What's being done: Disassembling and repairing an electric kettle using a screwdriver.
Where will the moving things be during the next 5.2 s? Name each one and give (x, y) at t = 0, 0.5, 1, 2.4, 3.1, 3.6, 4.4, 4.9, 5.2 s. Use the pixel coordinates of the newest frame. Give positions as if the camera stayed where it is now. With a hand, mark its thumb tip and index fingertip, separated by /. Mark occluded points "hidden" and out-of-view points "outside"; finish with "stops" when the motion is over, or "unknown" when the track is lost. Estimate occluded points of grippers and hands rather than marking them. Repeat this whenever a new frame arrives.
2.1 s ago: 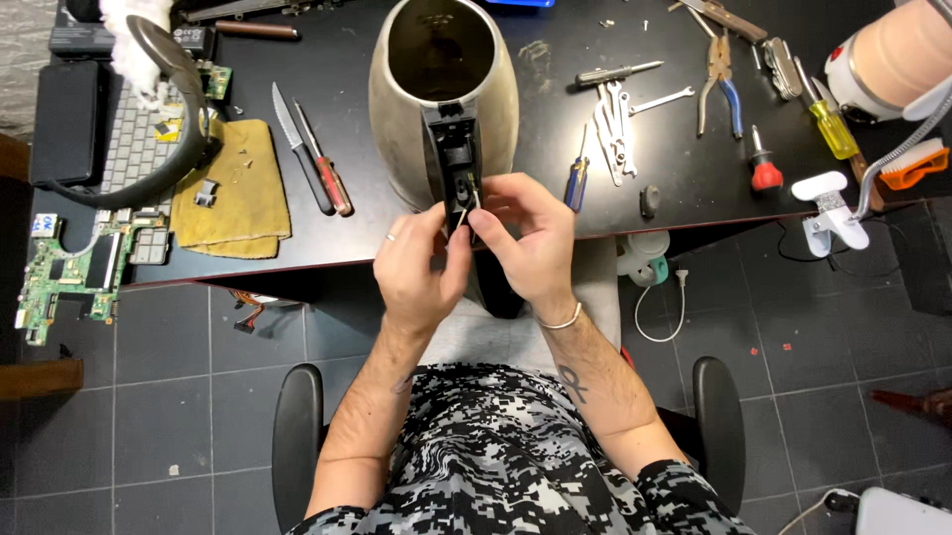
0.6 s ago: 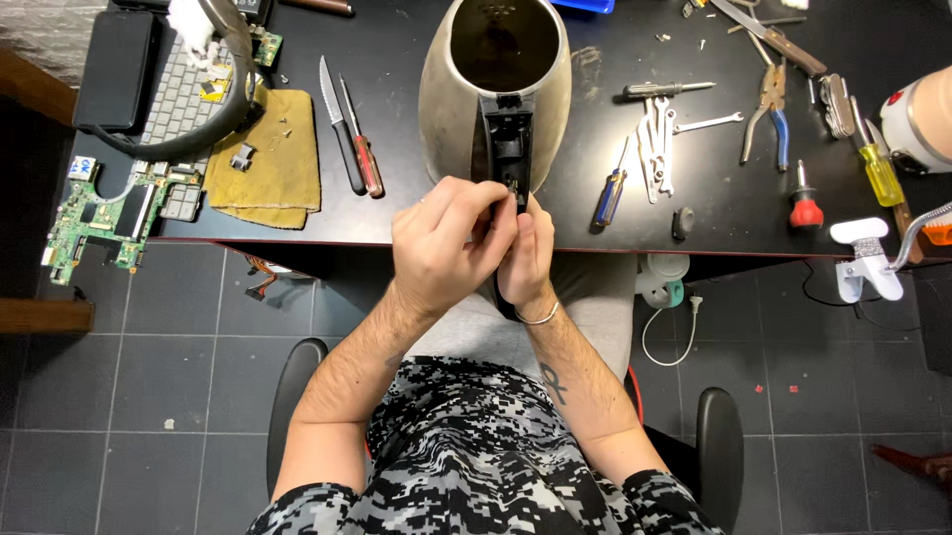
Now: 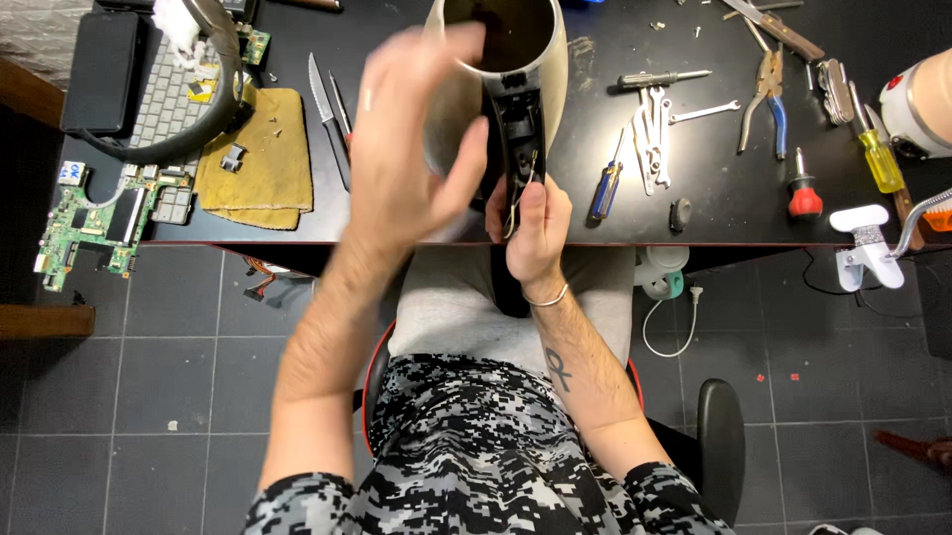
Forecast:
stubby red and black screwdriver: (803, 190) (803, 190) (803, 190) (803, 190) (803, 190) (809, 194) (478, 286) (487, 290) (500, 290)
small metal screw: hidden hidden hidden hidden hidden hidden (419, 259) (423, 255) (439, 261)
left hand: (480, 119)/(475, 52) (515, 64)/(502, 59) (355, 18)/(310, 43) (226, 128)/(241, 104) (367, 239)/(331, 230) (394, 251)/(365, 240) (412, 251)/(397, 230) (413, 247)/(400, 230) (436, 253)/(417, 233)
right hand: (535, 185)/(495, 204) (539, 173)/(501, 185) (573, 189)/(517, 171) (615, 232)/(622, 245) (710, 224)/(714, 227) (800, 198)/(827, 182) (469, 294)/(480, 273) (483, 296)/(492, 277) (491, 297)/(503, 271)

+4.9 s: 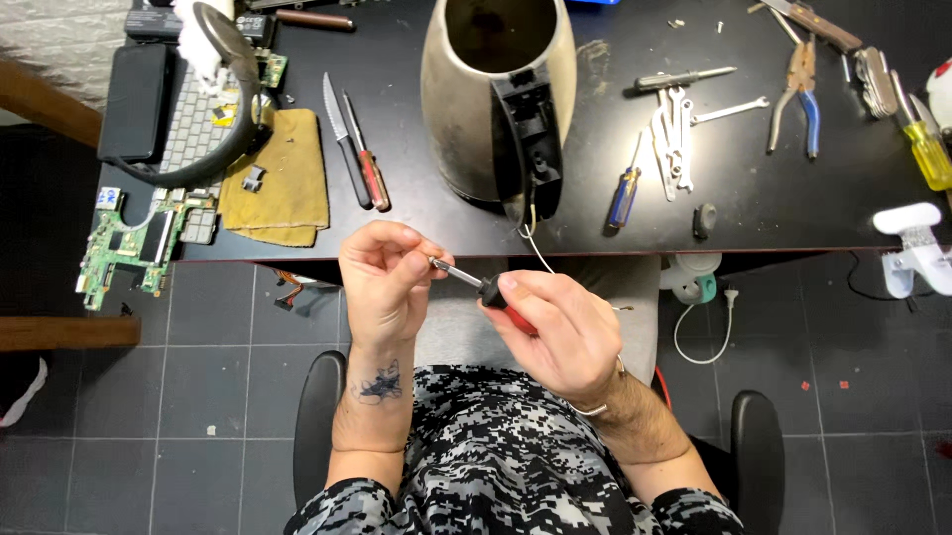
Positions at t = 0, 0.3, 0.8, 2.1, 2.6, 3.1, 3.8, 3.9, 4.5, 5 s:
stainless steel electric kettle: (495, 98) (495, 98) (495, 98) (517, 74) (519, 71) (510, 69) stops
stubby red and black screwdriver: (494, 296) (507, 296) (527, 301) (557, 173) (562, 166) (599, 144) (604, 133) (606, 134) (604, 136) (605, 143)
small metal screw: (434, 262) (449, 267) (468, 264) (544, 98) (549, 94) (563, 81) hidden hidden hidden hidden
left hand: (424, 254)/(412, 237) (445, 259)/(427, 240) (472, 261)/(458, 233) (505, 92)/outside (524, 124)/outside (567, 139)/outside (567, 120)/outside (567, 120)/outside (566, 122)/outside (564, 121)/outside
right hand: (490, 302)/(498, 283) (499, 303)/(509, 276) (515, 306)/(535, 273) (543, 178)/(585, 159) (547, 172)/(584, 154) (579, 156)/(620, 132) (593, 132)/(625, 141) (590, 137)/(624, 127) (598, 160)/(626, 129) (595, 174)/(642, 133)

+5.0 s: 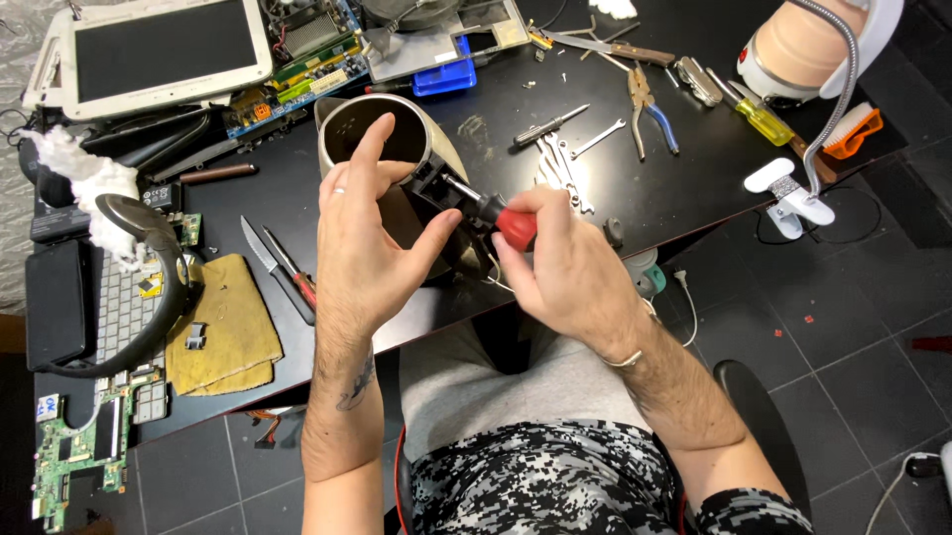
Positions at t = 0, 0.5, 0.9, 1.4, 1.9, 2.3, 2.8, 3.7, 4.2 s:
left hand: (455, 213)/(390, 119) (458, 212)/(395, 122) (457, 212)/(398, 124) (455, 213)/(394, 125) (452, 212)/(394, 123) (454, 213)/(396, 124) (442, 196)/(397, 108) (402, 179)/(406, 123) (404, 178)/(409, 126)
right hand: (499, 242)/(522, 199) (496, 239)/(525, 204) (503, 242)/(524, 203) (492, 243)/(518, 206) (498, 233)/(529, 221) (502, 244)/(521, 212) (498, 224)/(513, 198) (513, 223)/(535, 198) (514, 236)/(523, 201)

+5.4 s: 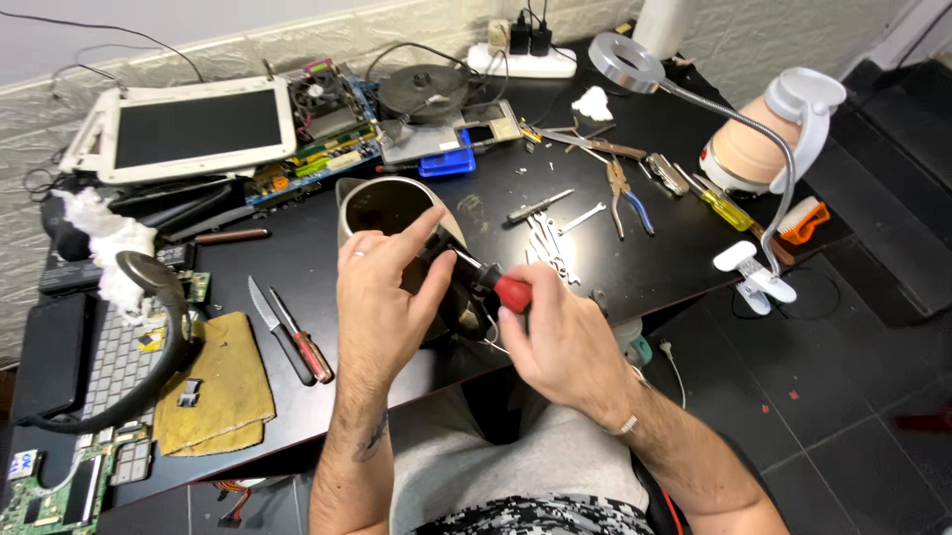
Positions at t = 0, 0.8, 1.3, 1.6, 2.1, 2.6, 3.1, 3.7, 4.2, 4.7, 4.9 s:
left hand: (452, 253)/(443, 212) (450, 252)/(461, 237) (443, 252)/(456, 228) (429, 251)/(441, 208) (429, 250)/(453, 229) (420, 251)/(441, 213) stops
right hand: (504, 312)/(515, 276) (509, 316)/(513, 280) (511, 289)/(509, 267) (510, 306)/(506, 276) (508, 291)/(522, 270) (501, 301)/(519, 279) (505, 303)/(505, 274) (500, 298)/(502, 266) (502, 293)/(523, 305) (488, 300)/(519, 297) (484, 299)/(513, 288)

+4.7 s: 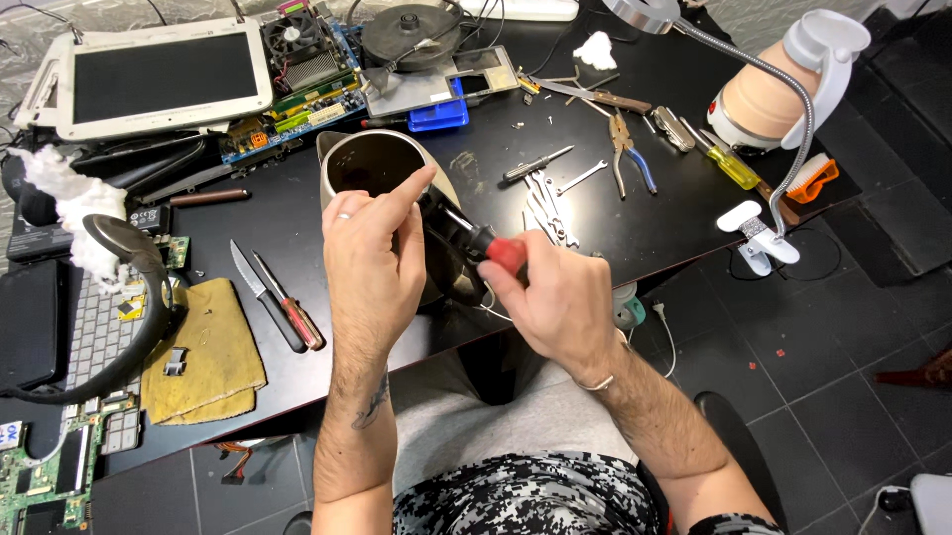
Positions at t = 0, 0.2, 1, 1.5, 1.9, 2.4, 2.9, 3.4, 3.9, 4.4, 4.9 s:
stainless steel electric kettle: (396, 207) (399, 206) (398, 204) (397, 204) (397, 204) (418, 212) (399, 217) stops
stubby red and black screwdriver: (491, 245) (492, 248) (487, 249) (488, 251) (492, 247) (531, 257) (434, 392) (415, 406) (430, 403) (420, 391) (420, 391)
left hand: (410, 209)/(434, 172) (410, 208)/(430, 168) (412, 204)/(416, 160) (414, 203)/(414, 163) (414, 202)/(416, 164) (404, 210)/(403, 168) (181, 333)/(181, 299) (191, 269)/(203, 270) (195, 273)/(200, 266) (347, 386)/(339, 376) (353, 383)/(349, 373)
right hand: (484, 263)/(517, 261) (480, 263)/(510, 251) (475, 259)/(477, 203) (468, 256)/(475, 207) (484, 239)/(483, 190) (508, 253)/(520, 211) (428, 404)/(418, 375) (407, 419)/(395, 394) (421, 414)/(410, 390) (402, 399)/(406, 377) (403, 396)/(407, 374)

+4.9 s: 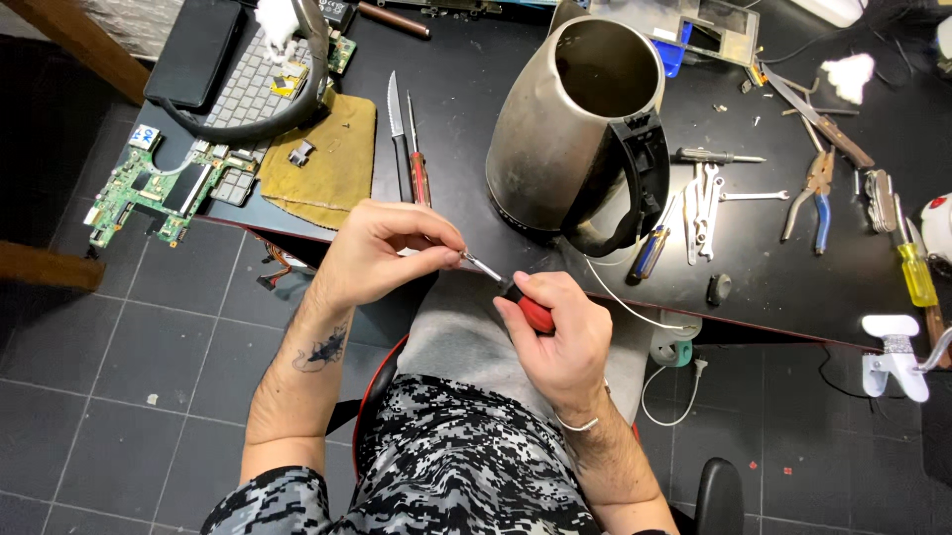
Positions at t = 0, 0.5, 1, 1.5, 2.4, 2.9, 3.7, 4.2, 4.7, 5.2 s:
stainless steel electric kettle: (577, 134) (577, 134) (577, 134) (565, 113) stops
stubby red and black screwdriver: (519, 300) (530, 298) (639, 269) (653, 214) (644, 209) (635, 216) (651, 208) (642, 210) (617, 212) (606, 212)
small metal screw: (464, 254) (475, 255) (588, 196) (613, 137) hidden hidden hidden hidden hidden hidden
left hand: (460, 257)/(464, 247) (471, 255)/(479, 248) (539, 150)/(570, 88) (588, 143)/(602, 47) (587, 134)/(610, 110) (581, 131)/(609, 143) (612, 181)/(634, 135) (615, 199)/(622, 92) (592, 197)/(619, 111) (595, 172)/(615, 137)
right hand: (500, 295)/(517, 278) (511, 293)/(527, 276) (623, 270)/(654, 251) (643, 221)/(671, 194) (626, 215)/(660, 186) (609, 224)/(657, 206) (644, 215)/(671, 201) (638, 217)/(649, 246) (598, 237)/(634, 210) (595, 223)/(621, 226)

